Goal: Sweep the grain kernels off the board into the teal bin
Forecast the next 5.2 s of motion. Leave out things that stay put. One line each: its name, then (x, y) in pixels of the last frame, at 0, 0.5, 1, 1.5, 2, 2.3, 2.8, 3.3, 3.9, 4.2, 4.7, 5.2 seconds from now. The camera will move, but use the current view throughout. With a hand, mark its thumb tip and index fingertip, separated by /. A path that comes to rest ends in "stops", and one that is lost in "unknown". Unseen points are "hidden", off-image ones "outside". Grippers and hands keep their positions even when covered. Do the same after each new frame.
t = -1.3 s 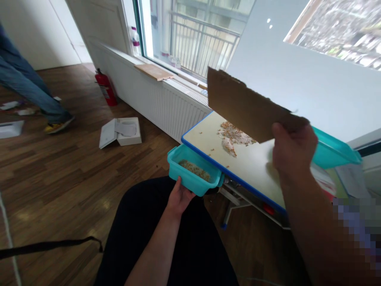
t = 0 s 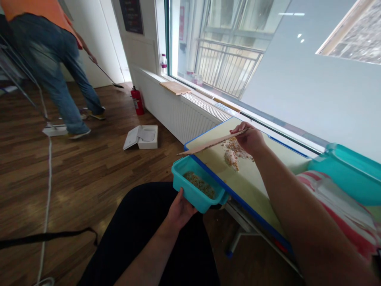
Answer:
teal plastic bin with grain: (199, 185) (206, 190) (207, 191) (211, 192) (213, 193) (213, 193) (212, 192) (211, 191) (215, 199) (218, 203) (220, 206) (224, 209)
brown cardboard piece: (213, 143) (220, 145) (219, 148) (221, 149) (224, 151) (224, 151) (225, 154) (226, 156) (228, 166) (229, 170) (233, 177) (234, 181)
left hand: (183, 187)/(195, 185) (189, 192)/(201, 189) (191, 193)/(202, 190) (196, 193)/(206, 189) (198, 195)/(207, 192) (199, 194)/(207, 187) (198, 195)/(206, 187) (196, 194)/(204, 187) (199, 198)/(210, 193) (202, 201)/(213, 197) (204, 203)/(214, 200) (207, 205)/(218, 203)
right hand: (240, 135)/(244, 131) (244, 135)/(248, 131) (249, 136)/(252, 131) (252, 137)/(254, 132) (257, 140)/(258, 136) (259, 142)/(259, 138) (261, 149)/(262, 146) (265, 155)/(263, 151) (273, 164)/(273, 160) (278, 169)/(276, 163) (281, 174)/(283, 169) (286, 180)/(286, 174)

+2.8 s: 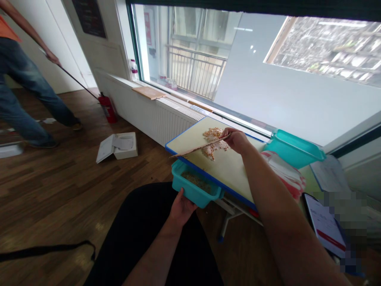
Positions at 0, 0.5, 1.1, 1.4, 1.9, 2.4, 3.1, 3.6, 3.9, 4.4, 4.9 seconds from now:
teal plastic bin with grain: (196, 184) (195, 183) (199, 188) (202, 191) (204, 193) (207, 194) (209, 194) (211, 197) (215, 200) (221, 203) (226, 207)
brown cardboard piece: (201, 147) (202, 149) (204, 156) (206, 159) (209, 165) (211, 168) (214, 171) (218, 175) (220, 179) (226, 189) (233, 195)
left hand: (183, 188)/(190, 181) (182, 187)/(188, 181) (185, 191)/(194, 185) (188, 192)/(197, 187) (189, 193)/(198, 189) (193, 195)/(201, 191) (195, 195)/(203, 190) (198, 197)/(206, 190) (203, 200)/(210, 193) (206, 201)/(212, 195) (211, 206)/(216, 200)
right hand: (227, 139)/(227, 136) (230, 143)/(228, 140) (236, 149)/(235, 145) (239, 152)/(237, 147) (242, 155)/(242, 151) (245, 158)/(244, 153) (250, 160)/(249, 157) (257, 165)/(255, 162) (260, 169)/(260, 166) (269, 177)/(269, 173) (279, 185)/(280, 180)

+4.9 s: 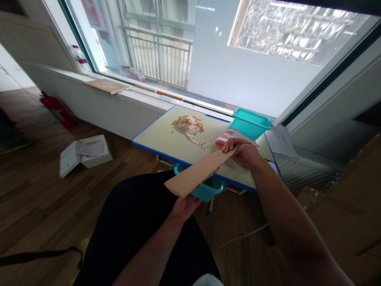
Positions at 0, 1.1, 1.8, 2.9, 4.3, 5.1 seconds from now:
teal plastic bin with grain: (201, 184) (203, 185) (201, 184) (199, 182) (192, 178) (189, 176)
brown cardboard piece: (200, 172) (204, 156) (247, 163) (236, 162) (214, 157) (200, 152)
left hand: (189, 187)/(193, 181) (190, 188)/(196, 183) (189, 187)/(194, 182) (186, 186)/(191, 181) (180, 184)/(184, 180) (178, 183)/(182, 178)
right hand: (233, 154)/(233, 150) (239, 150)/(244, 147) (263, 186)/(269, 177) (242, 177)/(244, 176) (218, 173)/(226, 172) (203, 169)/(210, 171)

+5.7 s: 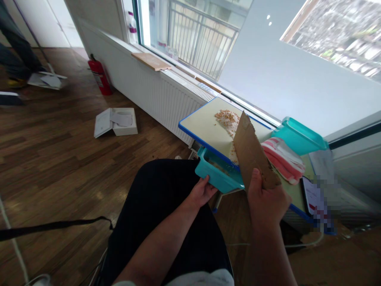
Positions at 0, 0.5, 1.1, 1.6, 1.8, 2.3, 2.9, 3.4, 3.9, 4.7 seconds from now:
teal plastic bin with grain: (220, 172) (218, 170) (213, 166) (211, 165) (210, 164) (209, 163) (203, 160) (203, 161) (204, 162) (206, 164)
brown cardboard piece: (252, 153) (246, 149) (237, 145) (232, 142) (232, 143) (254, 57) (189, 107) (193, 114) (200, 119) (209, 132)
left hand: (209, 175)/(211, 170) (207, 174)/(208, 169) (204, 172)/(205, 167) (203, 171)/(203, 165) (202, 170)/(202, 165) (200, 169)/(200, 165) (193, 167)/(196, 163) (192, 168)/(196, 164) (193, 168)/(198, 165) (195, 168)/(199, 165)
right hand: (255, 171)/(258, 171) (248, 167)/(253, 165) (240, 163)/(244, 162) (234, 160)/(239, 159) (237, 161)/(241, 159) (281, 108)/(259, 101) (208, 106)/(214, 102) (213, 109)/(218, 106) (218, 114)/(221, 111) (230, 121)/(234, 121)

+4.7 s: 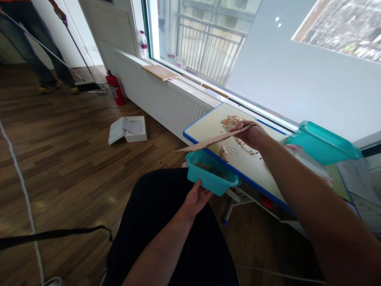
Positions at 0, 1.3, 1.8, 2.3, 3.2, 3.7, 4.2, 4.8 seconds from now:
teal plastic bin with grain: (212, 173) (222, 185) (224, 186) (228, 188) (236, 194) (238, 197) (239, 198) (237, 193)
brown cardboard piece: (214, 140) (226, 154) (230, 159) (235, 165) (242, 175) (245, 180) (246, 180) (262, 132)
left hand: (200, 178)/(205, 174) (208, 184)/(214, 181) (210, 185)/(214, 181) (214, 188)/(218, 183) (220, 193)/(225, 189) stops
right hand: (236, 128)/(242, 128) (254, 135)/(257, 139) (258, 143)/(263, 147) (266, 149)/(270, 153) (276, 165)/(282, 165) (284, 169)/(286, 171) (285, 167)/(289, 172) (292, 146)/(303, 137)

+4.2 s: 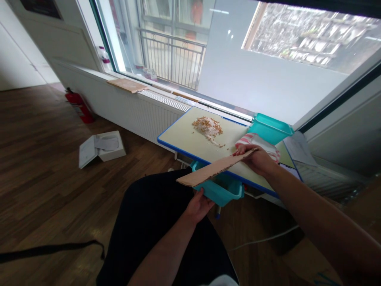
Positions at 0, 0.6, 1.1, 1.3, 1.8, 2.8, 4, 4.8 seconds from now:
teal plastic bin with grain: (217, 187) (215, 183) (213, 181) (213, 181) (212, 180) (214, 180) (210, 181) (214, 185)
brown cardboard piece: (214, 168) (220, 127) (208, 133) (207, 134) (211, 135) (217, 149) (216, 157) (218, 166)
right hand: (238, 151)/(242, 154) (241, 134)/(246, 126) (225, 131)/(228, 126) (224, 132)/(226, 127) (227, 131)/(231, 128) (234, 142)/(236, 144) (235, 144)/(237, 147) (237, 151)/(241, 155)

